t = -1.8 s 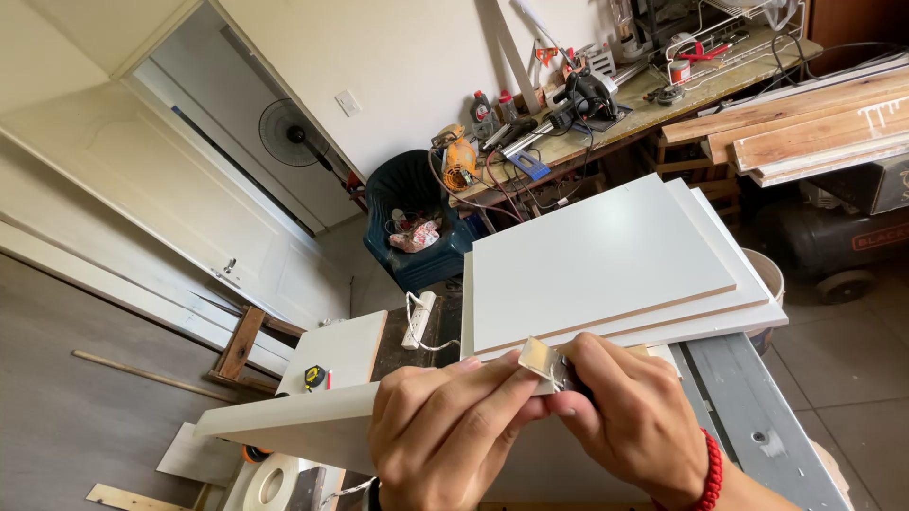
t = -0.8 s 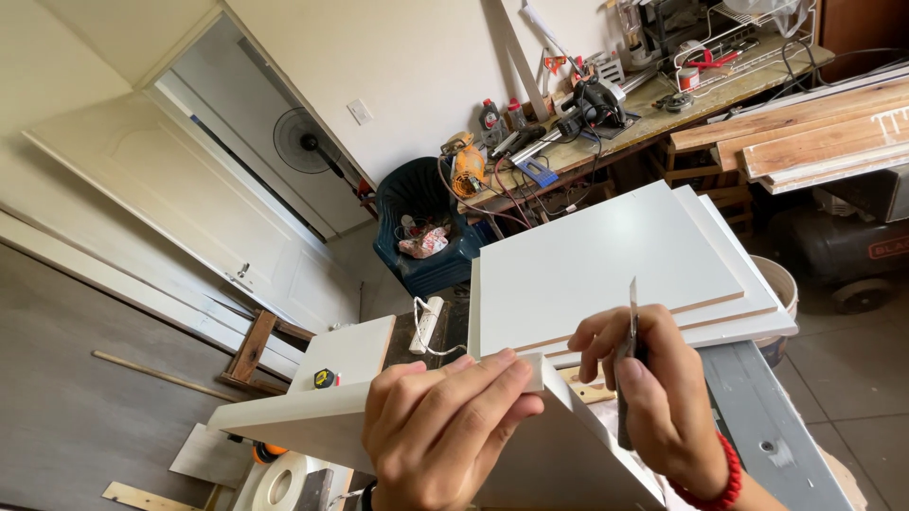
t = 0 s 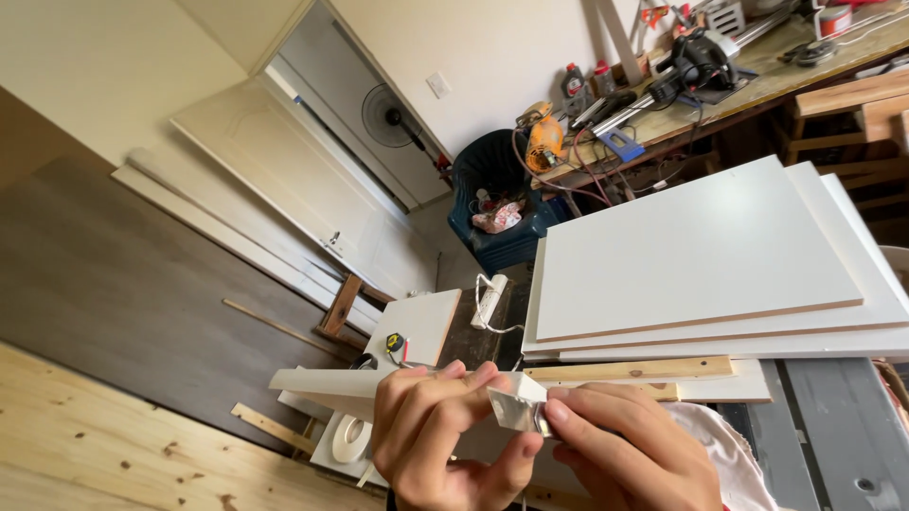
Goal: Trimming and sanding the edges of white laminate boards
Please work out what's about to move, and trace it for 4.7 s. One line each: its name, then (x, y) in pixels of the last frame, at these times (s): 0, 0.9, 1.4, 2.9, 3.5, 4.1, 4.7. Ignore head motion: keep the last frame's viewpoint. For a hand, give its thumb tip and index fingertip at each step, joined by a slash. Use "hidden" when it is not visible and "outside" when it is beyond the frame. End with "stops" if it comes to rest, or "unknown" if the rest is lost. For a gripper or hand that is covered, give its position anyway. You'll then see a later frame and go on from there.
snap-off utility knife: (543, 417) (559, 402) (547, 418) (590, 415) (556, 410) (552, 420) (552, 402)
left hand: (532, 437)/(503, 392) (540, 405)/(506, 404) (540, 431)/(507, 403) (545, 421)/(507, 403) (547, 424)/(511, 404) (550, 438)/(510, 416) (542, 413)/(513, 395)
right hand: (558, 437)/(546, 403) (577, 418)/(552, 391) (563, 430)/(542, 403) (582, 424)/(576, 381) (580, 431)/(549, 399) (568, 450)/(542, 408) (579, 420)/(550, 383)

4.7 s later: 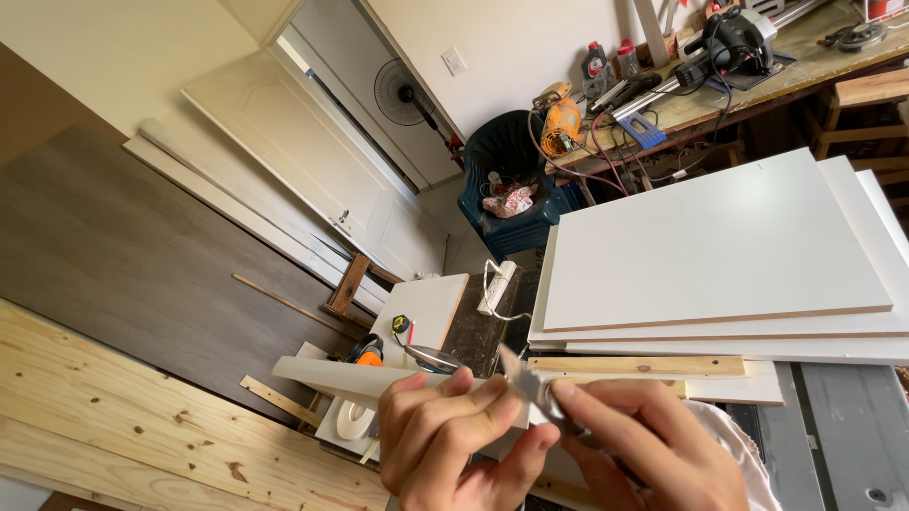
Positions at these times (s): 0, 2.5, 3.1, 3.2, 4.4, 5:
snap-off utility knife: (557, 410) hidden (272, 418) (273, 415) (266, 381) (266, 375)
left hand: (546, 425)/(515, 402) (344, 467)/(363, 440) (269, 423)/(308, 350) (266, 420)/(306, 350) (311, 386)/(331, 365) (324, 381)/(333, 368)
right hand: (584, 430)/(556, 390) (708, 503)/(710, 503) (275, 411)/(274, 416) (276, 409)/(273, 410) (265, 384)/(273, 374) (262, 382)/(273, 363)

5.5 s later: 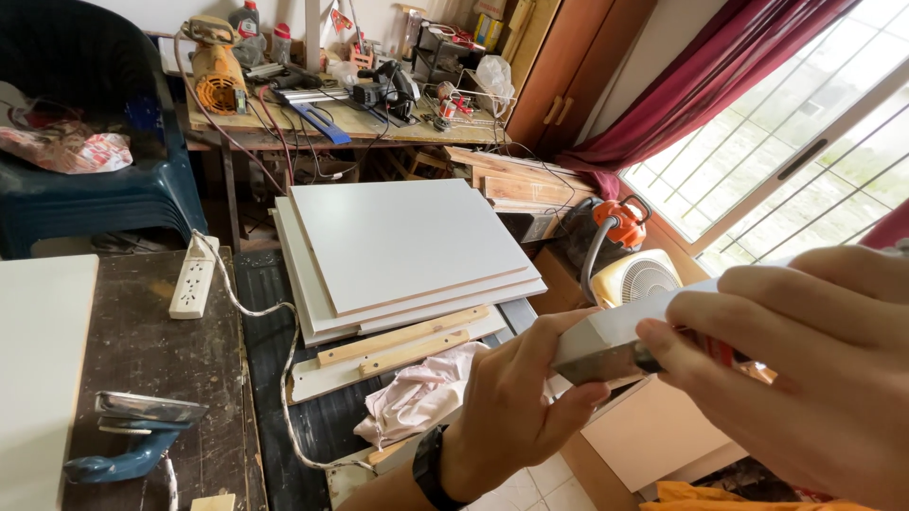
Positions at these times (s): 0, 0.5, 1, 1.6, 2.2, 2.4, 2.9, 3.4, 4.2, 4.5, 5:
snap-off utility knife: (685, 348) (680, 346) (677, 341) (680, 316) (694, 352) (693, 344) (689, 343) (678, 337) (660, 317) (658, 313) (651, 308)
left hand: (601, 385)/(588, 319) (598, 380)/(588, 320) (594, 376)/(589, 324) (584, 369)/(591, 330) (619, 411)/(594, 330) (614, 403)/(594, 332) (613, 395)/(596, 328) (604, 388)/(594, 324) (592, 371)/(580, 293) (584, 364)/(578, 290) (582, 360)/(570, 285)
right hand: (686, 369)/(662, 330) (672, 356)/(660, 323) (657, 338)/(657, 322) (649, 339)/(653, 315) (661, 366)/(666, 342) (662, 357)/(667, 335) (657, 350)/(673, 342) (643, 339)/(683, 344) (637, 335)/(644, 314) (629, 328)/(651, 315) (635, 311)/(647, 302)

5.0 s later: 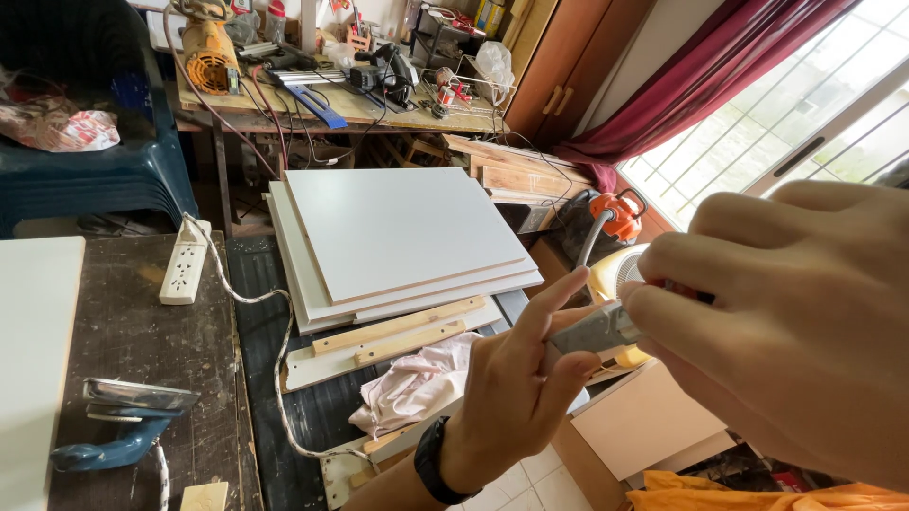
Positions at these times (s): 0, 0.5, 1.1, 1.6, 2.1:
snap-off utility knife: (662, 301) (675, 324) (669, 315) (671, 319) (649, 300)
left hand: (589, 352)/(577, 276) (616, 390)/(581, 277) (607, 369)/(602, 315) (610, 375)/(600, 314) (591, 350)/(573, 270)
right hand: (646, 305)/(658, 296) (650, 322)/(684, 323) (645, 309)/(699, 326) (648, 315)/(706, 333) (640, 286)/(690, 315)

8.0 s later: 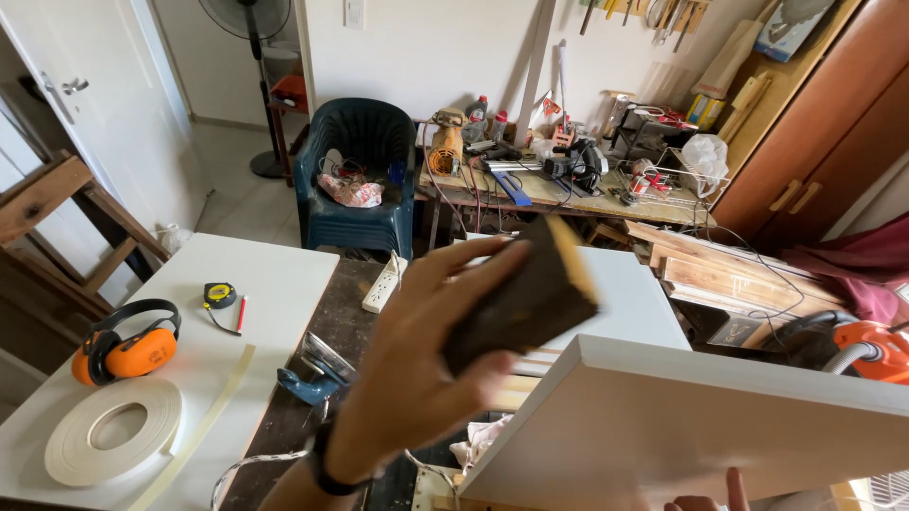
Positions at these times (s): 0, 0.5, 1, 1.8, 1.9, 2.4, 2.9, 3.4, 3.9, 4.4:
dark sanding block: (523, 295) (452, 487) outside outside outside outside outside outside outside outside
left hand: (503, 361)/(515, 256) (407, 455)/(427, 446) outside outside outside outside outside outside outside outside

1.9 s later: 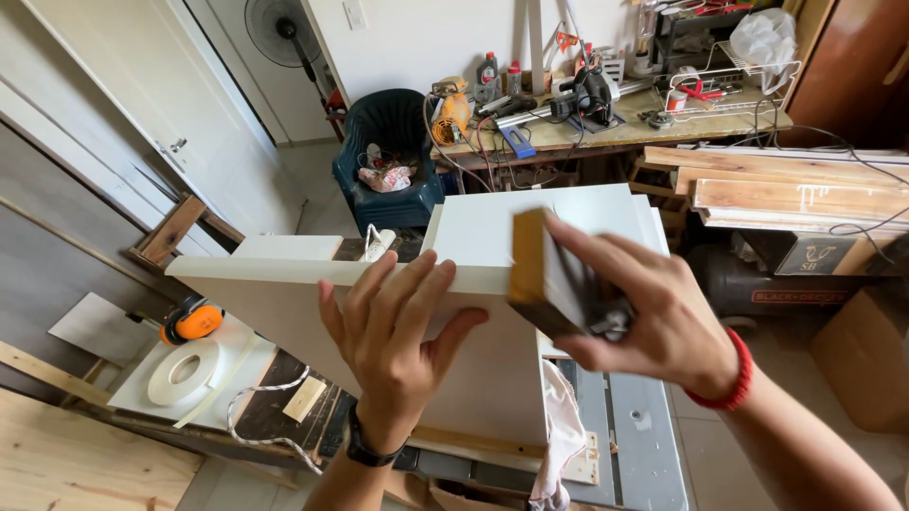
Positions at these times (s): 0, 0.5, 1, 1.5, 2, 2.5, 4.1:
snap-off utility knife: (608, 321) (616, 340) (615, 344) (622, 334) (660, 316) (652, 315) outside
dark sanding block: (554, 274) (563, 293) (570, 303) (577, 294) (605, 280) (599, 276) outside
left hand: (486, 310)/(448, 271) (483, 311)/(448, 271) (485, 309)/(450, 271) (485, 308)/(449, 268) (482, 310)/(449, 271) (481, 304)/(448, 265) outside/(418, 479)
right hand: (558, 339)/(556, 217) (563, 352)/(563, 238) (572, 359)/(578, 252) (584, 355)/(581, 252) (621, 341)/(598, 234) (604, 332)/(613, 222) outside/(470, 481)

